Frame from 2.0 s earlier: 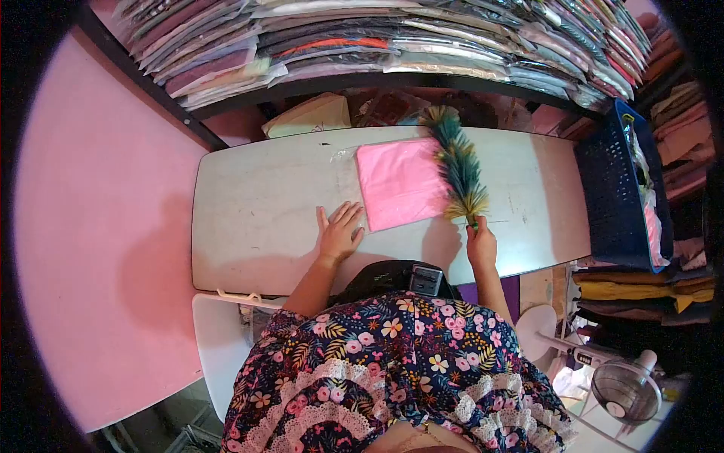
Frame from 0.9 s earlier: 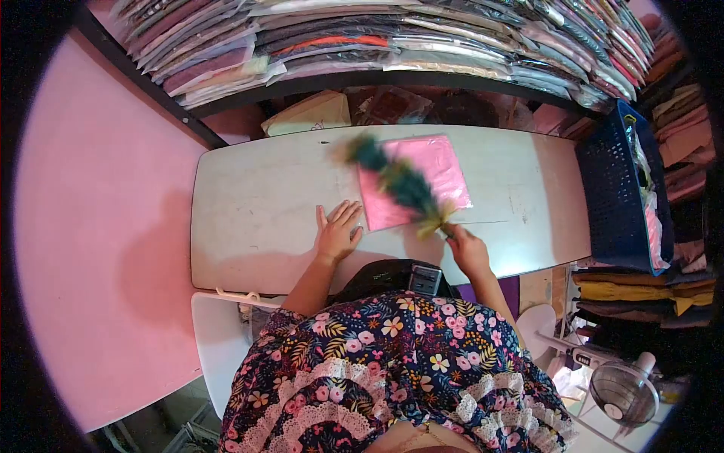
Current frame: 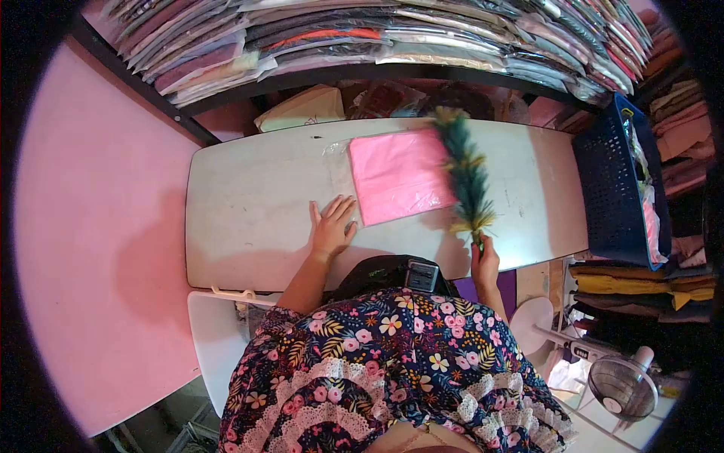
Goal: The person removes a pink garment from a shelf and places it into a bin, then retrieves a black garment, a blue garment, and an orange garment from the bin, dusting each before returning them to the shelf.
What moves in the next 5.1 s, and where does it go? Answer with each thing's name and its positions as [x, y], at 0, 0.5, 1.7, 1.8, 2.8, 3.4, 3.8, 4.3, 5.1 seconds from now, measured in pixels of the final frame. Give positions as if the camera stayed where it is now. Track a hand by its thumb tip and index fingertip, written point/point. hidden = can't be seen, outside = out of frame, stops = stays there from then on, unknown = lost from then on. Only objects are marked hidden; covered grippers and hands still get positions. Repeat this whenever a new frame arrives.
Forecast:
green and yellow feather duster: [468, 181] [470, 195] [357, 219] [363, 222] [513, 186] stops
pink garment in clear plastic bag: [403, 174] [403, 174] [403, 174] [403, 174] [406, 174] [427, 169] [434, 176] stops
left hand: [354, 224]/[354, 202] [353, 224]/[354, 202] [351, 226]/[341, 199] [353, 228]/[341, 199] [358, 223]/[361, 210] [339, 211]/[355, 199] [363, 239]/[371, 217] [361, 224]/[365, 212] [362, 209]/[375, 203]
right hand: [473, 245]/[479, 235] [483, 262]/[485, 251] [412, 249]/[407, 234] [423, 250]/[418, 235] [456, 221]/[455, 216] [434, 250]/[428, 236] [448, 247]/[447, 239] [450, 236]/[449, 233] [435, 235]/[438, 224]

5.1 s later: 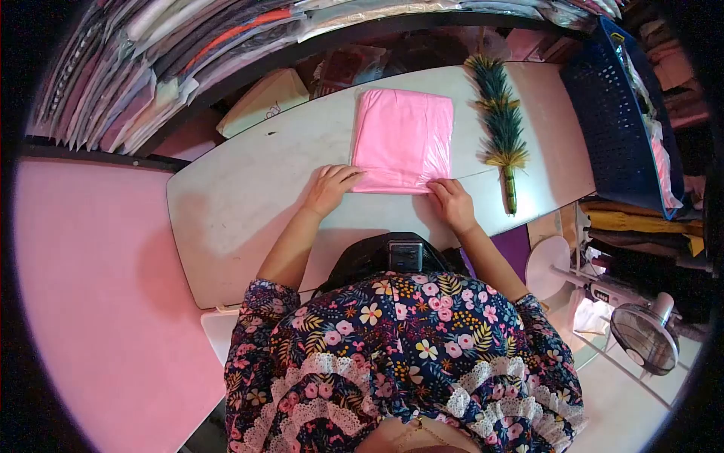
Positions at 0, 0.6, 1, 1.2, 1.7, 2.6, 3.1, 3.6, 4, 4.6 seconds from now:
pink garment in clear plastic bag: [403, 140] [406, 135] [399, 153] [391, 183] [379, 183] hidden hidden hidden hidden hidden
left hand: [349, 185]/[362, 176] [355, 171]/[359, 163] [337, 122]/[337, 130] [341, 143]/[337, 145] [327, 165]/[334, 159] unknown
right hand: [431, 197]/[432, 184] [452, 186]/[453, 175] [472, 119]/[471, 116] [436, 130]/[442, 119] [424, 140]/[415, 136] unknown

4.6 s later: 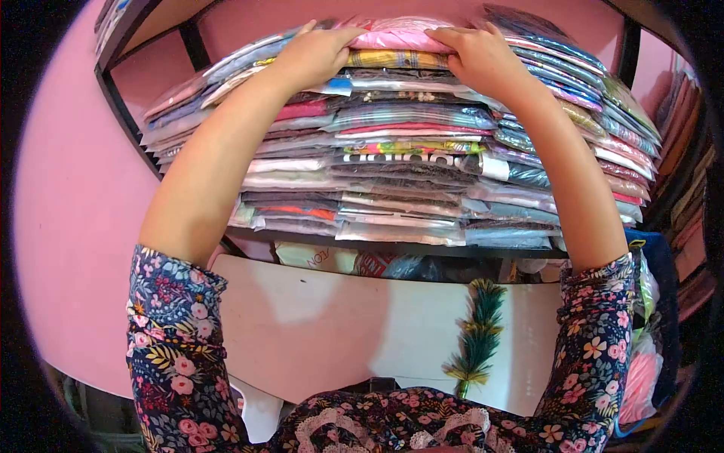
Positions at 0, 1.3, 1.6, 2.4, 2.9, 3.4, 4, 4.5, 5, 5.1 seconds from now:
pink garment in clear plastic bag: [399, 35] [390, 57] [386, 55] [399, 39] [399, 39] [399, 39] hidden hidden hidden hidden
black garment in clear plastic bag: hidden hidden hidden hidden hidden hidden [196, 397] [263, 389] [276, 390] [274, 389]
left hand: [345, 48]/[364, 28] [338, 75]/[360, 50] [339, 68]/[357, 37] [299, 42]/[295, 46] [290, 35]/[285, 34] [259, 337]/[259, 314] [175, 380]/[172, 367] [249, 392]/[239, 384] [265, 395]/[259, 391] [261, 393]/[254, 390]
right hand: [448, 52]/[428, 32] [384, 36]/[397, 30] [371, 32]/[388, 26] [509, 40]/[517, 34] [505, 24]/[510, 18] [518, 179]/[513, 150] [304, 365]/[299, 344] [344, 346]/[343, 314] [357, 342]/[355, 310] [360, 339]/[357, 309]

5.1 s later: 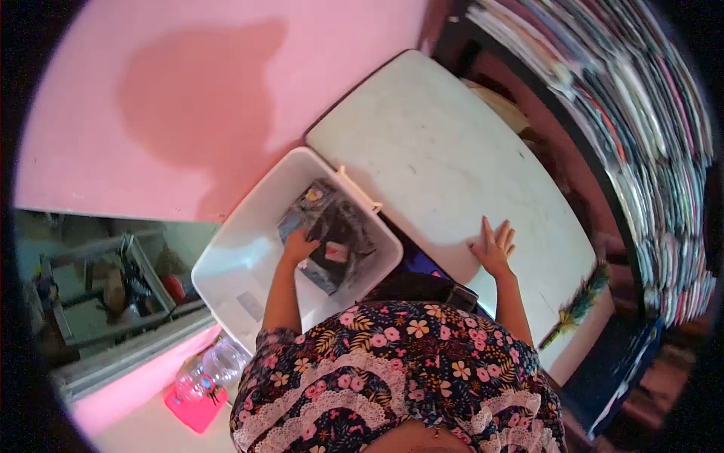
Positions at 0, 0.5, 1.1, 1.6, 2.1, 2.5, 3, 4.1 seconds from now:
green and yellow feather duster: [577, 309] [566, 285] [553, 274] [503, 210] [457, 207] [487, 191] [525, 222] [476, 194]
black garment in clear plastic bag: [336, 245] [319, 167] [460, 171] [442, 164] [455, 170] [453, 172] [458, 170] [468, 175]
left hand: [317, 242]/[309, 233] [259, 182]/[259, 148] [430, 204]/[426, 169] [402, 187]/[403, 180] [376, 171]/[375, 162] [418, 218]/[430, 192] [418, 215]/[433, 189] [390, 208]/[391, 180]
right hand: [471, 250]/[487, 220] [540, 303]/[561, 305] [518, 306]/[526, 303] [481, 268]/[491, 256] [468, 267]/[472, 252] [489, 246]/[495, 233] [499, 267]/[509, 259] [479, 242]/[483, 226]

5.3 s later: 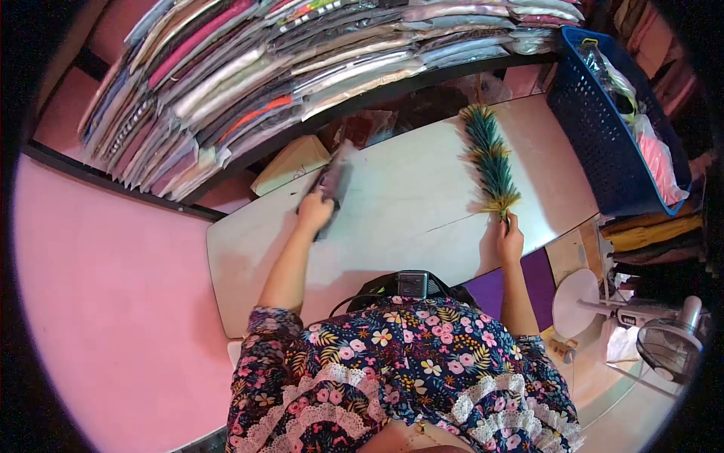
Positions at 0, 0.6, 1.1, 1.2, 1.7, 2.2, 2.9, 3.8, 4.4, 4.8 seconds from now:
green and yellow feather duster: [494, 173] [497, 174] [434, 173] [416, 177] [377, 260] [402, 179] [398, 223] [401, 232] [426, 191] [393, 204]
black garment in clear plastic bag: [334, 187] [375, 221] [382, 221] [379, 222] [386, 219] [384, 221] [385, 221] stops
left hand: [326, 199]/[322, 194] [325, 226]/[317, 218] [342, 263]/[342, 260] [345, 266]/[345, 262] [305, 276]/[301, 270] [374, 258]/[366, 233] [370, 258]/[362, 234] [330, 245]/[318, 230] stops
right hand: [503, 222]/[508, 210] [507, 222]/[510, 211] [462, 220]/[462, 208] [455, 226]/[453, 212] [441, 269]/[427, 259] [447, 210]/[445, 197] [459, 259]/[453, 243] [461, 267]/[455, 251] [453, 242]/[453, 227] [444, 235]/[438, 219]

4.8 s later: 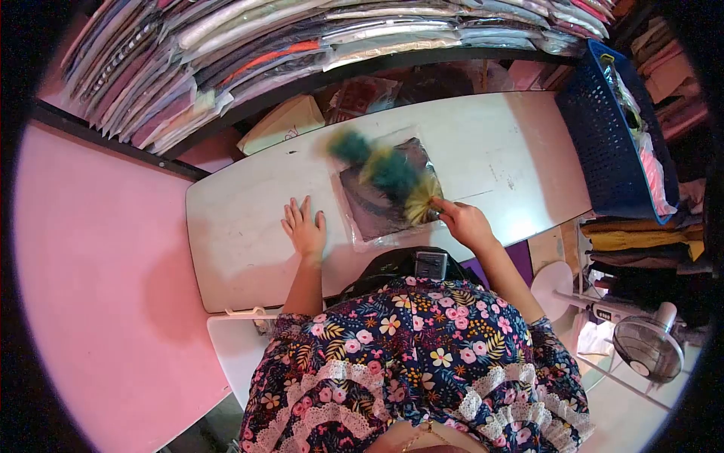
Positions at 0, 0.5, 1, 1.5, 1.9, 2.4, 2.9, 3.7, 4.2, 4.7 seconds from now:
green and yellow feather duster: [394, 176] [394, 186] [416, 184] [421, 182] [437, 176] [481, 175] [517, 179] [455, 158] [439, 151] [382, 215]
black garment in clear plastic bag: [386, 190] [386, 190] [386, 190] [386, 190] [386, 190] [399, 190] [431, 147] [403, 166] [386, 180] [390, 174]
left hand: [319, 214]/[306, 197] [320, 214]/[307, 198] [318, 214]/[305, 198] [319, 213]/[306, 197] [318, 212]/[306, 197] [362, 190]/[353, 183] [372, 169]/[374, 150] [368, 219]/[367, 219] [318, 216]/[314, 213] [302, 222]/[286, 211]
right hand: [444, 212]/[439, 196] [448, 228]/[443, 212] [455, 241]/[455, 226] [449, 245]/[448, 226] [453, 237]/[455, 221] [483, 228]/[489, 217] [510, 233]/[517, 223] [471, 215]/[474, 202] [462, 211]/[464, 196] [447, 239]/[437, 224]

